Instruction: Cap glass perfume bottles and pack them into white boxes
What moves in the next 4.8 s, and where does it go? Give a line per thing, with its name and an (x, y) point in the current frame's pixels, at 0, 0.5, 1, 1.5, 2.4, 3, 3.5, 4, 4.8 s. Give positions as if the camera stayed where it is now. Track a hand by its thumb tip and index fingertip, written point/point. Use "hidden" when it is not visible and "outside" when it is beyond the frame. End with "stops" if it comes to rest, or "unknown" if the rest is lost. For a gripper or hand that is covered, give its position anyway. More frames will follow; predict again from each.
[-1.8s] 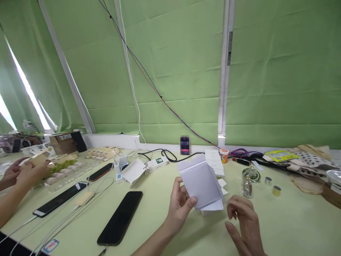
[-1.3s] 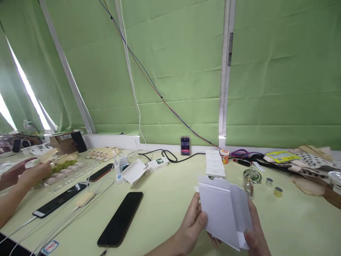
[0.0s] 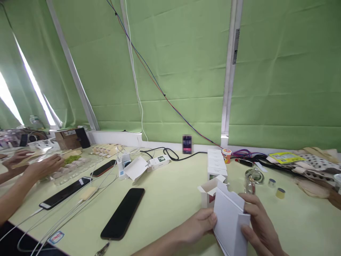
white cardboard insert: (230, 220) (228, 224) (227, 220) (228, 222) (230, 228) (221, 230) (226, 213) (229, 205) (234, 192)
white box with red label: (209, 196) (209, 196) (209, 196) (209, 196) (209, 196) (209, 196) (206, 196) (213, 199) (223, 209)
left hand: (218, 215)/(231, 221) (222, 233)/(228, 199) (236, 253)/(227, 200) outside/(228, 203) outside/(236, 229) (205, 255)/(227, 248) (197, 205)/(201, 201) (214, 209)/(210, 190) (214, 218)/(218, 199)
right hand: (245, 227)/(234, 212) (240, 223)/(230, 213) (235, 225)/(231, 217) (236, 227)/(233, 221) (240, 239)/(228, 201) (248, 219)/(236, 212) (247, 203)/(241, 209) unknown

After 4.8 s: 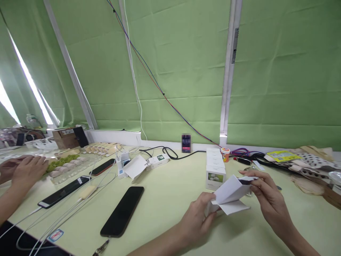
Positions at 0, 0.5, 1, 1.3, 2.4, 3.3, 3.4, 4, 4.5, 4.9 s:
white cardboard insert: (232, 190) (225, 197) (228, 201) (226, 202) (220, 189) (219, 190) (219, 191) (220, 189) (221, 188) (219, 182)
white box with red label: (221, 206) (224, 209) (229, 214) (228, 214) (220, 203) (219, 199) (219, 199) (243, 208) (221, 199) (220, 197)
left hand: (212, 215)/(217, 197) (212, 214)/(215, 200) (216, 222)/(223, 208) (215, 219)/(220, 203) (214, 193)/(213, 178) (212, 193)/(214, 186) (212, 194)/(214, 187) (202, 191)/(206, 184) (216, 199)/(210, 179) (211, 194)/(201, 175)
right hand: (252, 185)/(246, 188) (232, 199)/(229, 204) (234, 194)/(231, 191) (230, 193)/(225, 198) (226, 195)/(225, 181) (225, 196)/(222, 186) (225, 197)/(222, 187) (239, 186)/(227, 191) (233, 190)/(226, 183) (253, 186)/(255, 175)

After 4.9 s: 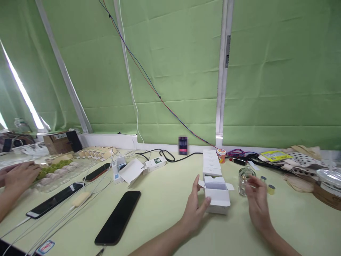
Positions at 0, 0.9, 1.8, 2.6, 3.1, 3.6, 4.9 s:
white cardboard insert: (215, 184) (208, 181) stops
round pinkish glass perfume bottle: (244, 187) (245, 191) (244, 206) (247, 209) (246, 211) stops
gold bottle cap: (271, 189) (271, 189) (265, 187) (260, 188) (264, 191) (264, 191) hidden
small gold spray nozzle: hidden hidden (240, 199) (255, 199) hidden hidden (246, 198)
left hand: (208, 196)/(198, 177) (251, 216)/(234, 182) (242, 213)/(238, 203) (245, 216)/(245, 198) (244, 213)/(245, 197) (243, 211)/(245, 197) (240, 208)/(245, 199)
right hand: (248, 186)/(249, 175) (246, 186)/(239, 182) (260, 183)/(261, 184) (256, 189)/(250, 184) (250, 199)/(248, 203) (249, 196)/(249, 201) (248, 187)/(243, 188)

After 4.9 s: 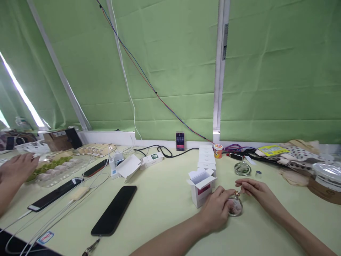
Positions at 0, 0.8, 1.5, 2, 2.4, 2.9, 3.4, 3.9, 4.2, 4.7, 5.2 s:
right hand: (241, 182)/(236, 182) (240, 185)/(236, 182) (239, 188)/(236, 190) (239, 188)/(237, 191) (239, 189)/(238, 192) (240, 191)/(237, 193) (238, 192)/(242, 200) (243, 188)/(235, 186) (241, 192)/(236, 193) (239, 192)/(246, 202) (240, 190)/(237, 194)

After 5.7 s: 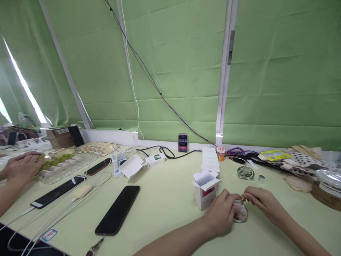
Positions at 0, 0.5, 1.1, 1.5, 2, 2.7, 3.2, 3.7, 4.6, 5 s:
gold bottle cap: hidden hidden (258, 190) (247, 187) (242, 191) (240, 193) (241, 194) (243, 193) (244, 198) (241, 196)
left hand: (235, 210)/(243, 199) (235, 207)/(241, 197) (235, 207)/(241, 197) (235, 206)/(240, 196) (236, 207)/(238, 197) (233, 206)/(237, 197) (235, 205)/(238, 196) (234, 200)/(237, 192) (255, 235)/(240, 208) (254, 229)/(238, 205)
right hand: (242, 192)/(248, 204) (243, 191)/(241, 196) (257, 191)/(254, 187) (249, 187)/(245, 181) (245, 191)/(239, 186) (244, 194)/(239, 189) (242, 193)/(241, 192) (245, 190)/(239, 188) (245, 195)/(240, 194) (245, 207)/(234, 189)

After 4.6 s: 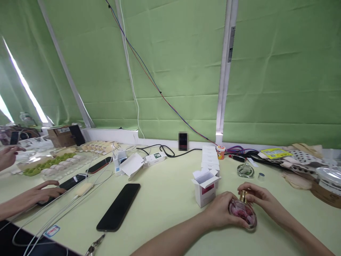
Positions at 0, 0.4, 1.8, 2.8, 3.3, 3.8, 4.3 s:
white cardboard insert: (204, 176) (204, 176) (213, 184) (206, 186) (206, 184) (206, 183) (208, 181)
white box with red label: (206, 191) (206, 191) (212, 196) stops
round pinkish glass perfume bottle: (243, 213) (240, 210) (232, 170) (208, 183) (209, 183) hidden hidden
gold bottle cap: (243, 196) (240, 193) (247, 164) (213, 181) (214, 182) hidden hidden
left hand: (253, 232)/(239, 205) (252, 226)/(237, 202) (208, 198)/(206, 173) (203, 197)/(207, 175) (203, 196)/(206, 175) (204, 194)/(206, 174) (206, 193)/(204, 172)
right hand: (244, 193)/(239, 191) (243, 204)/(233, 186) (242, 170)/(246, 159) (216, 181)/(204, 179) (217, 180)/(207, 181) (215, 184)/(207, 188) (220, 187)/(213, 190)

